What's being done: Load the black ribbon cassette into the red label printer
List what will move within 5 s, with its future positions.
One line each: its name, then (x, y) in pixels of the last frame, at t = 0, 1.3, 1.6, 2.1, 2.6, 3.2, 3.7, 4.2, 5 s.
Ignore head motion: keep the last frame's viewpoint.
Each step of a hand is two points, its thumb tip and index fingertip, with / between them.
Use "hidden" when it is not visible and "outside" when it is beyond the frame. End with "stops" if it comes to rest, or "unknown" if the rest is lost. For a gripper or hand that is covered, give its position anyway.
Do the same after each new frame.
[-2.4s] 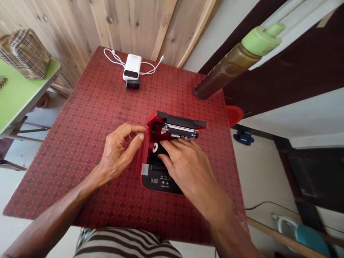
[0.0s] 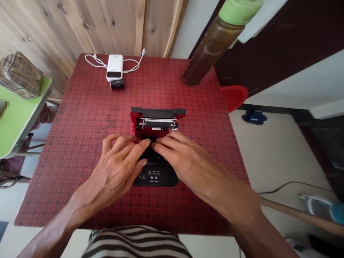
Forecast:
left hand: (142, 158)/(151, 143) (143, 168)/(152, 171) (141, 169)/(153, 171) (144, 171)/(151, 173) (138, 148)/(129, 126) (134, 158)/(132, 134) (135, 162)/(132, 134) (135, 161)/(134, 134) (119, 134)/(128, 127)
right hand: (161, 154)/(148, 156) (183, 144)/(175, 127) (172, 136)/(161, 123) (169, 168)/(161, 161) (172, 170)/(170, 150) (196, 159)/(192, 148) (183, 162)/(173, 153) (182, 163)/(172, 152) (152, 145)/(146, 146)

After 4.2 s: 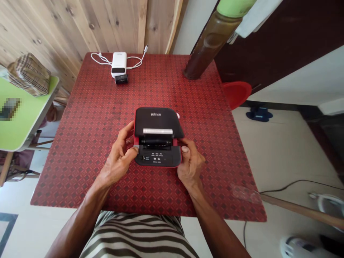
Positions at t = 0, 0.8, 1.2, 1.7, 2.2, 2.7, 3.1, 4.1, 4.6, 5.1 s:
black ribbon roll with white core: hidden (150, 132) (150, 130) (164, 130) (183, 146) stops
black ribbon roll with white core: (178, 116) (178, 116) (178, 116) (178, 116) (178, 116) (178, 116) (178, 117) (191, 135) (163, 144) (154, 137)
left hand: (140, 145)/(138, 121) (124, 121)/(133, 118) (130, 126)/(138, 123) (133, 129)/(138, 121) (141, 131)/(138, 119) (140, 131)/(138, 119) (143, 131)/(141, 120) (141, 152)/(138, 110) (162, 158)/(164, 137) (163, 151)/(151, 143)
right hand: (184, 147)/(174, 140) (155, 132)/(149, 134) (154, 130)/(148, 133) (167, 136)/(161, 133) (183, 152)/(175, 144) (194, 135)/(188, 126) (171, 124)/(170, 118) (199, 151)/(175, 143) (173, 159)/(155, 150) (156, 157)/(158, 138)

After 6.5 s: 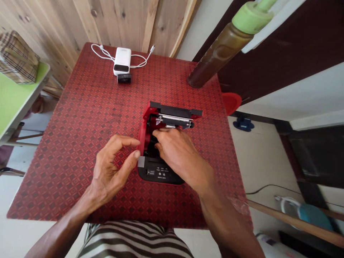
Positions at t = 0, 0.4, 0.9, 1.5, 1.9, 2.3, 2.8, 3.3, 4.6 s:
black ribbon roll with white core: (154, 143) (156, 145) (161, 143) (163, 143) (164, 145) hidden hidden hidden hidden
left hand: (137, 150)/(140, 146) (136, 149)/(139, 147) (139, 140)/(141, 138) (145, 133)/(141, 110) (153, 96)/(158, 111) (150, 146)/(144, 117) (151, 147)/(144, 123) (144, 147)/(141, 127) (145, 157)/(144, 130)
right hand: (163, 141)/(156, 144) (168, 143)/(150, 141) (165, 154)/(163, 167) (175, 155)/(168, 163) (178, 165)/(168, 167) (177, 168)/(167, 164) (185, 170)/(180, 156) (213, 167)/(212, 150) (207, 137)/(195, 135)

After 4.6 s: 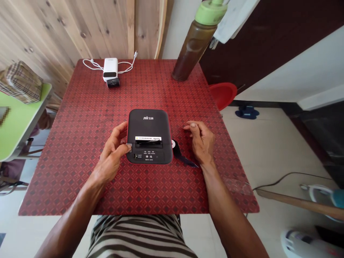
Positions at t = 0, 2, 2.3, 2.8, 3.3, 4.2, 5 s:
black ribbon roll with white core: hidden (144, 133) (144, 133) (144, 130) (202, 108) (170, 120) (170, 119)
left hand: (133, 144)/(132, 122) (125, 106)/(140, 107) (123, 109)/(138, 112) (132, 117)/(140, 116) (131, 116)/(138, 115) (132, 115)/(137, 119) (131, 115)/(138, 116)
right hand: (192, 122)/(185, 124) (153, 130)/(144, 131) (147, 135)/(143, 137) (147, 131)/(145, 135) (194, 119)/(203, 104) (168, 127)/(165, 119) (171, 147)/(165, 144)

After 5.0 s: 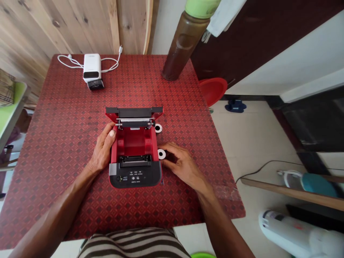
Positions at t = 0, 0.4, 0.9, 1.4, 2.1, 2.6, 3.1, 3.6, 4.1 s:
black ribbon roll with white core: (161, 155) (180, 166) (129, 149) (130, 148) (129, 149) (131, 146) (131, 146) (132, 148) hidden
left hand: (114, 130)/(124, 126) (115, 130)/(125, 125) (116, 131)/(126, 126) (116, 131)/(127, 126) (107, 127)/(118, 121) (107, 145)/(107, 127) (129, 164)/(130, 162) (126, 168)/(132, 170) (121, 170)/(132, 173)
right hand: (160, 158)/(153, 154) (177, 170)/(164, 157) (138, 148)/(131, 153) (134, 140)/(126, 141) (140, 160)/(136, 170) (142, 155)/(134, 163) (147, 158)/(138, 164) (151, 129)/(142, 108) (158, 164)/(144, 159)

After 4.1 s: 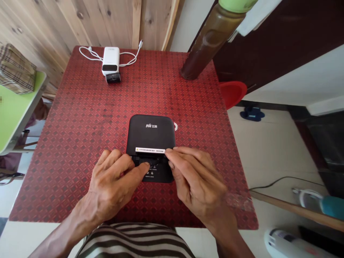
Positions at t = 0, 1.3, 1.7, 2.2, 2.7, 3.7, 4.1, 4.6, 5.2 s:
black ribbon roll with white core: hidden hidden hidden (149, 145) (144, 142) (173, 145) (185, 154) (174, 154) (174, 155)
left hand: (136, 163)/(148, 168) (130, 158)/(129, 132) (131, 157)/(128, 132) (131, 157)/(129, 133) (119, 138)/(126, 132) (121, 138)/(129, 134) stops
right hand: (174, 162)/(162, 155) (180, 168)/(176, 158) (176, 167)/(166, 157) (179, 166)/(168, 156) (147, 143)/(145, 146) (171, 151)/(166, 142) (185, 160)/(181, 149) (179, 161)/(171, 147) (167, 133)/(167, 127)

